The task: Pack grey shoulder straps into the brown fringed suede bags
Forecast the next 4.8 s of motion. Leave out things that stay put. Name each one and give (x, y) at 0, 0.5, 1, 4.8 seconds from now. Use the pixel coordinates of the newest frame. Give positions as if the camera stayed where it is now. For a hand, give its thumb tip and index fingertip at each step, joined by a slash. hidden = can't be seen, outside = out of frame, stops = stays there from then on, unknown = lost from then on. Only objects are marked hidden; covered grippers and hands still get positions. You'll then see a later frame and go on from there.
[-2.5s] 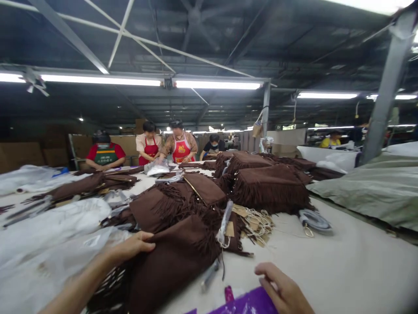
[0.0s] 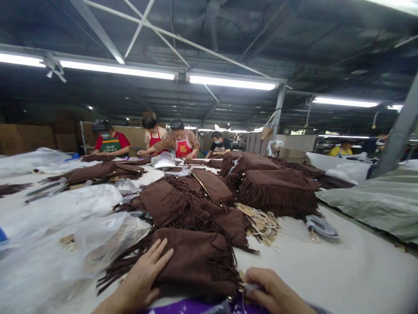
brown fringed suede bag: (189, 260) (187, 250) (186, 241) (208, 233)
right hand: (253, 297)/(251, 299) (272, 233)/(267, 237) (248, 214)/(252, 214) (251, 254)/(248, 256)

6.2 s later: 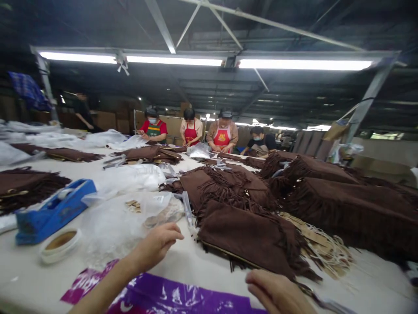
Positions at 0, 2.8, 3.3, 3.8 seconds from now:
brown fringed suede bag: (245, 237) (245, 237) (245, 237) (258, 231)

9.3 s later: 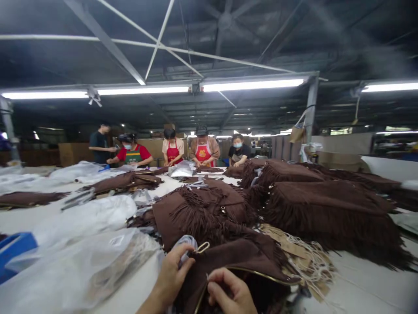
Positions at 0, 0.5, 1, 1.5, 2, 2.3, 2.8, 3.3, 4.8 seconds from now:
brown fringed suede bag: hidden (236, 267) (238, 270) (242, 269) (239, 272) (237, 278) stops
coiled grey shoulder strap with gold clasp: (187, 247) (185, 249) (186, 248) (190, 250) (189, 254) (190, 260) (183, 268) (183, 266) (180, 272)
left hand: (192, 259)/(196, 254) (193, 264)/(196, 263) (195, 263)/(197, 264) (197, 265)/(203, 267) (201, 262)/(201, 270) (194, 253)/(193, 262) (214, 287)/(212, 297) (213, 274)/(209, 287) (209, 282)/(211, 281)

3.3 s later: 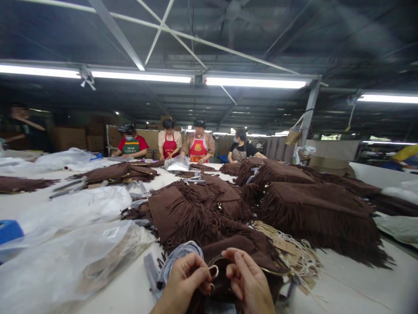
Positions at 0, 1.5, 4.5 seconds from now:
brown fringed suede bag: (238, 269) (238, 269) (224, 291)
left hand: (211, 269)/(207, 281) (207, 277)/(209, 276) (211, 312)/(224, 313)
right hand: (236, 252)/(227, 251) (212, 272)/(209, 280) (240, 289)/(233, 285)

